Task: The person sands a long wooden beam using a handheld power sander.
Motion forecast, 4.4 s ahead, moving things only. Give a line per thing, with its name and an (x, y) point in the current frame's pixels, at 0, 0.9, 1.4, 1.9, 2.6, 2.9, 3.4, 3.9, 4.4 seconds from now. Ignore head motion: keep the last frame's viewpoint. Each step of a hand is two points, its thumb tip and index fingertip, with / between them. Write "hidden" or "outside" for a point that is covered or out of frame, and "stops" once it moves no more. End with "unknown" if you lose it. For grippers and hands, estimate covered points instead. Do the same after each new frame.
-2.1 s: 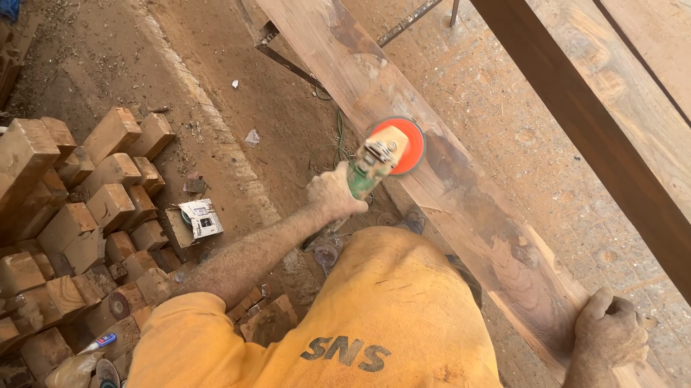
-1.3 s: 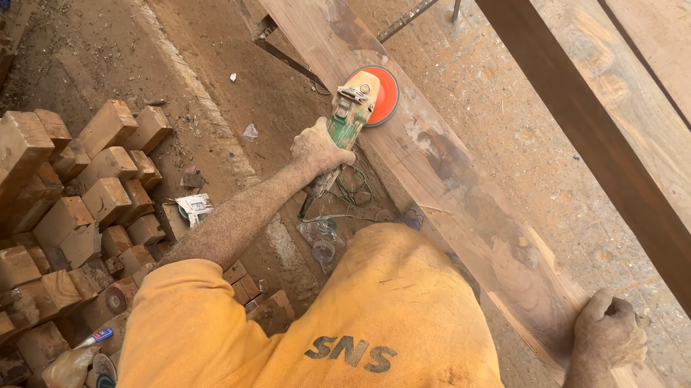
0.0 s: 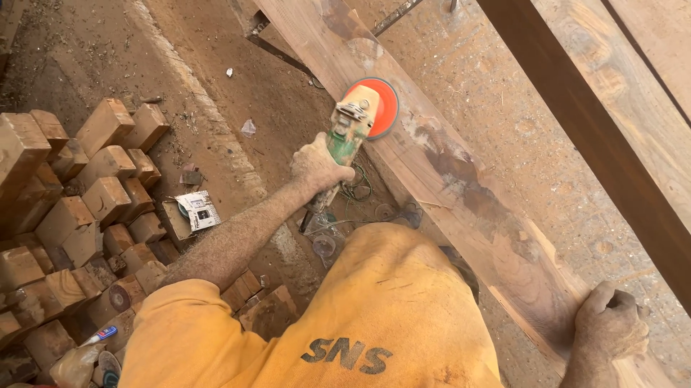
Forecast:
green power sander with orange disc: (350, 127) (371, 159) (383, 164) (403, 175) (380, 131) (367, 129) (391, 153) (366, 144) (332, 89)
left hand: (351, 180)/(328, 147) (358, 207)/(339, 174) (366, 208)/(346, 166) (378, 214)/(362, 174) (366, 175)/(347, 142) (351, 174)/(332, 138) (364, 192)/(351, 153) (351, 188)/(333, 147) (336, 138)/(312, 108)

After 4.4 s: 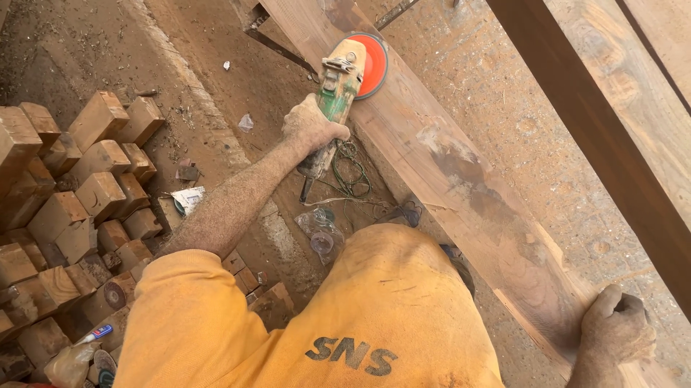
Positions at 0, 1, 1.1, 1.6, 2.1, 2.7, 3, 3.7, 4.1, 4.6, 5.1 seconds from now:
green power sander with orange disc: (339, 88) (362, 116) (402, 153) (468, 234) (488, 256) (459, 235) (428, 204) (396, 163) (439, 197) (475, 215) (457, 201)
left hand: (343, 139)/(318, 107) (360, 163)/(336, 133) (388, 197)/(368, 164) (446, 280)/(430, 240) (475, 307)/(446, 270) (438, 276)/(444, 260) (413, 240)/(426, 233) (388, 203)/(404, 201) (426, 233)/(433, 227) (451, 247)/(453, 238) (438, 235)/(448, 232)
right hand: (614, 301)/(612, 306) (614, 290)/(611, 301) (613, 289)/(612, 299) (549, 301)/(553, 293) (474, 286)/(464, 262) (452, 248)/(447, 234) (419, 216)/(417, 208) (388, 183)/(396, 175) (422, 211)/(427, 198) (453, 224)/(456, 214) (441, 218)/(451, 203)

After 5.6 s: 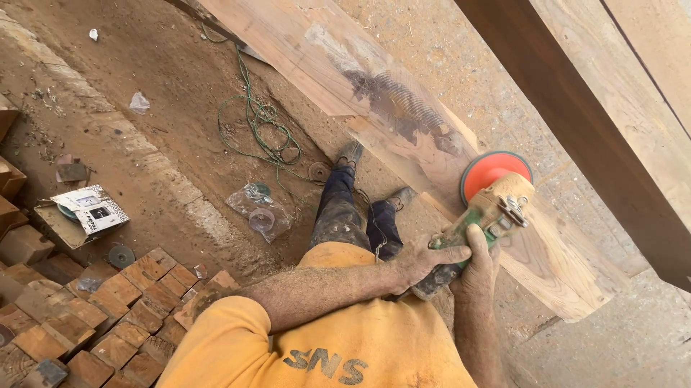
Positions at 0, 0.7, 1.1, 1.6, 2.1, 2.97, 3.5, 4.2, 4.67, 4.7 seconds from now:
green power sander with orange disc: (488, 220) (382, 143) (496, 250) (333, 133) (413, 207) (320, 174) (351, 193) (370, 188) (318, 133) (330, 147)
left hand: (464, 251)/(461, 246) (375, 185)/(389, 183) (474, 271)/(466, 269) (326, 174)/(346, 173) (395, 244)/(407, 234) (316, 219)/(338, 216) (339, 232)/(353, 231) (354, 223)/(369, 220) (308, 177)/(331, 181) (321, 189)/(342, 193)
right hand: (471, 229)/(469, 218) (371, 164)/(383, 151) (488, 245)/(480, 236) (327, 153)/(336, 138) (398, 217)/(403, 204) (311, 195)/(322, 180) (334, 210)/(345, 197) (352, 199)/(365, 186) (307, 152)/(321, 138) (318, 163)/(331, 149)

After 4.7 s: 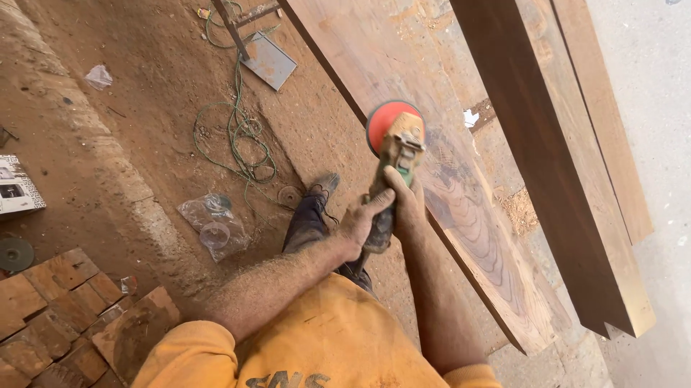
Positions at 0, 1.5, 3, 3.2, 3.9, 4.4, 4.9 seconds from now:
green power sander with orange disc: (397, 161) (384, 143) (398, 136) (412, 152) (409, 139) (449, 196) (465, 229)
left hand: (389, 194)/(389, 204) (381, 182)/(384, 188) (393, 168)/(392, 179) (402, 187)/(397, 194) (399, 173)/(398, 181) (439, 225)/(427, 230) (454, 254)/(436, 260)
right hand: (390, 171)/(388, 163) (378, 159)/(377, 153) (393, 146)/(393, 146) (405, 164)/(404, 163) (401, 154)/(400, 152) (443, 202)/(437, 194) (461, 230)/(454, 225)

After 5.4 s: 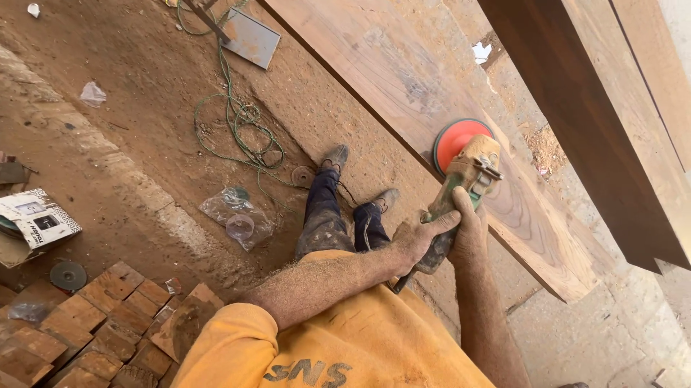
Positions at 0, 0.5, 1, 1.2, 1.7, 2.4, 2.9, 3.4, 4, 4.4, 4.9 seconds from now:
green power sander with orange disc: (465, 184) (412, 155) (442, 182) (440, 180) (437, 180) (450, 179) (440, 154) (376, 81) (460, 151) (367, 83) (426, 148)
left hand: (453, 214)/(441, 220) (400, 192)/(402, 197) (429, 215)/(428, 211) (427, 216)/(424, 218) (421, 213)/(422, 213) (436, 205)/(431, 204) (427, 188)/(423, 195) (376, 126)/(384, 141) (450, 183)/(442, 197) (370, 127)/(380, 140) (420, 189)/(422, 193)
right hand: (459, 190)/(453, 183) (401, 171)/(402, 159) (432, 192)/(433, 179) (430, 189)/(433, 177) (422, 191)/(422, 182) (438, 184)/(436, 172) (432, 165)/(430, 157) (368, 96)/(378, 92) (453, 155)/(446, 154) (363, 98)/(367, 97) (420, 164)/(421, 156)

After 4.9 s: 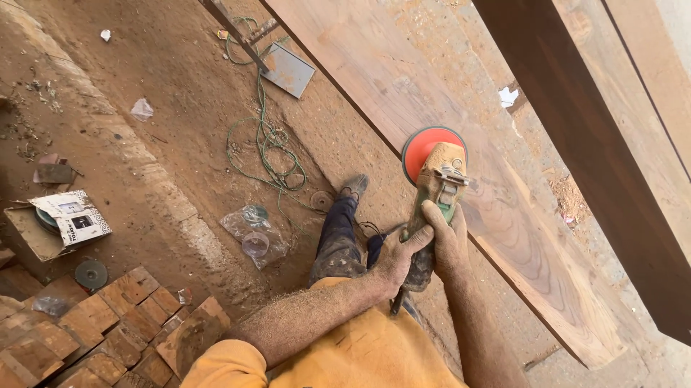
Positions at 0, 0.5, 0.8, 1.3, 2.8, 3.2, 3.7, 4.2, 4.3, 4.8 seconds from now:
green power sander with orange disc: (439, 191) (413, 130) (425, 152) (412, 130) (444, 203) (488, 216) (551, 284) (565, 251) (570, 254) (538, 239)
left hand: (430, 230)/(432, 233) (408, 172)/(414, 185) (413, 190)/(418, 199) (405, 174)/(416, 186) (436, 240)/(434, 242) (474, 249)/(466, 257) (527, 330)/(492, 295) (529, 318)/(508, 255) (523, 314)/(508, 253) (404, 93)/(402, 50)
right hand: (431, 206)/(434, 197) (405, 146)/(413, 142) (412, 165)/(419, 157) (403, 149)/(412, 142) (437, 213)/(440, 204) (478, 224)/(477, 216) (544, 296)/(530, 282) (544, 267)/(548, 247) (545, 268)/(551, 248) (523, 243)/(540, 227)

